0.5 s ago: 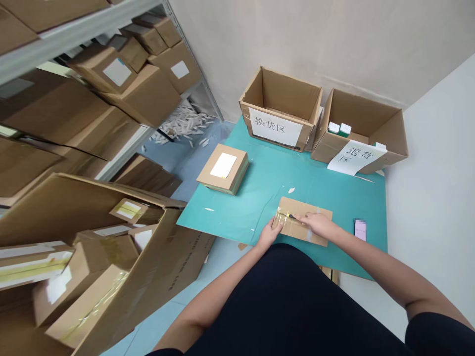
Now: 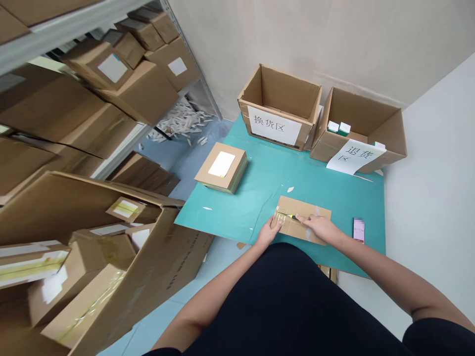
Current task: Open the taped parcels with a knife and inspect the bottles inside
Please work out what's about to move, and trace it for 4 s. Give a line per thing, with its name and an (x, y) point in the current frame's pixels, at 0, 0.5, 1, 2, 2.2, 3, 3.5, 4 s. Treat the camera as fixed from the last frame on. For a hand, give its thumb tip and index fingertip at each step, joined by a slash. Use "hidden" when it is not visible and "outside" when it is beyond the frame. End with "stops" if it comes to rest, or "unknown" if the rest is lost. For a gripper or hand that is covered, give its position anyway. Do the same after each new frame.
yellow and black utility knife: (294, 218) (304, 221) (326, 229) (348, 234) (342, 233) (334, 226) (334, 232) (334, 233)
left hand: (282, 222)/(277, 215) (282, 222)/(277, 216) (280, 222)/(277, 216) (280, 223)/(271, 205) (286, 233)/(290, 214) (291, 214)/(298, 206) stops
right hand: (313, 223)/(297, 217) (322, 227)/(305, 220) (349, 237)/(326, 227) (350, 245)/(349, 232) (341, 237)/(343, 227) (334, 229)/(336, 220) (334, 239)/(335, 228) (335, 239)/(334, 227)

